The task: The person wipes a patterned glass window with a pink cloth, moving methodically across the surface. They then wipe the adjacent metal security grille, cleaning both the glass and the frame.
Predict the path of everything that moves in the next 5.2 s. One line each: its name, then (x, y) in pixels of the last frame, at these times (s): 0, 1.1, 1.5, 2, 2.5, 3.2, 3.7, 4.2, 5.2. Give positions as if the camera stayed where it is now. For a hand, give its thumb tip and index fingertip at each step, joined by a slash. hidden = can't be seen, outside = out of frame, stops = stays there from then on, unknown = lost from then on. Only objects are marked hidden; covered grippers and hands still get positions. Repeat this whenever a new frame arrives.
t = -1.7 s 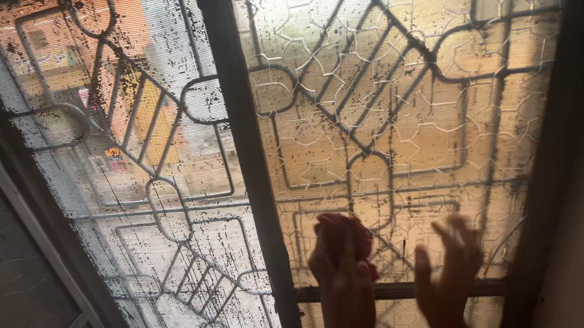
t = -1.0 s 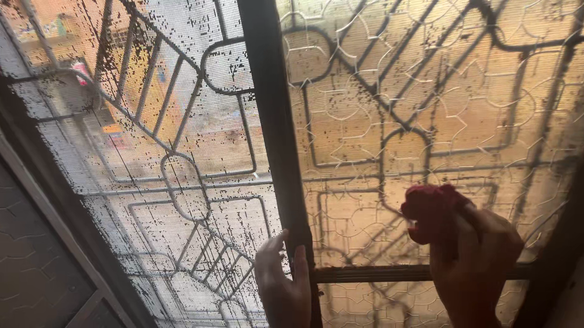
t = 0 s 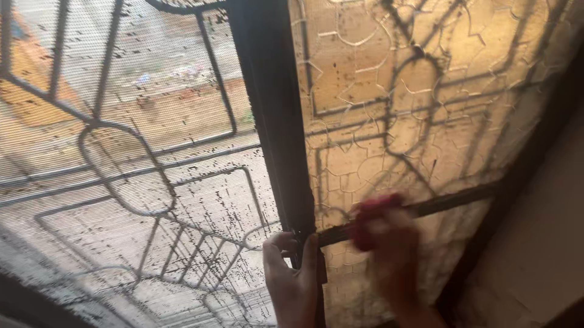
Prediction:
pink cloth: (374, 220) (347, 220) (488, 187) (346, 229) (456, 195) (353, 225) (427, 207) (463, 200) (515, 187)
left hand: (313, 238)/(293, 236) (309, 244)/(292, 236) (311, 246)/(293, 236) (312, 249)/(293, 238) (313, 251)/(294, 241) (314, 250)/(292, 239) (316, 252)/(295, 241) (327, 256)/(304, 245) (352, 251)/(314, 239)
right hand: (377, 225)/(365, 214) (359, 239)/(353, 222) (493, 200)/(492, 185) (353, 247)/(347, 233) (459, 205)/(460, 191) (356, 241)/(352, 222) (427, 219)/(422, 206) (462, 217)/(460, 197) (524, 197)/(521, 180)

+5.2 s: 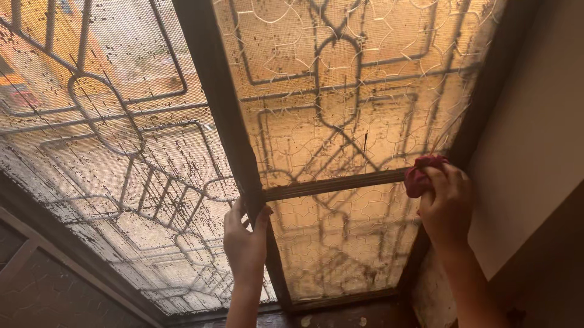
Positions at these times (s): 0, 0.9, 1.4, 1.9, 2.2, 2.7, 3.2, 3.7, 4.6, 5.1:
pink cloth: (422, 174) (295, 195) (402, 181) (351, 137) (294, 186) (300, 211) (305, 222) (324, 194) (341, 228) (375, 184)
left hand: (270, 208)/(246, 198) (268, 211)/(245, 199) (269, 209)/(244, 200) (270, 209)/(247, 199) (268, 204)/(247, 194) (270, 198)/(246, 185) (272, 192)/(245, 181) (269, 203)/(247, 192) (278, 213)/(258, 205) (278, 213)/(259, 204)
right hand: (429, 184)/(427, 168) (303, 211)/(293, 194) (404, 191)/(401, 169) (348, 158)/(354, 127) (303, 201)/(289, 187) (298, 220)/(289, 212) (301, 235)/(291, 229) (320, 203)/(319, 202) (340, 238)/(333, 233) (373, 200)/(368, 194)

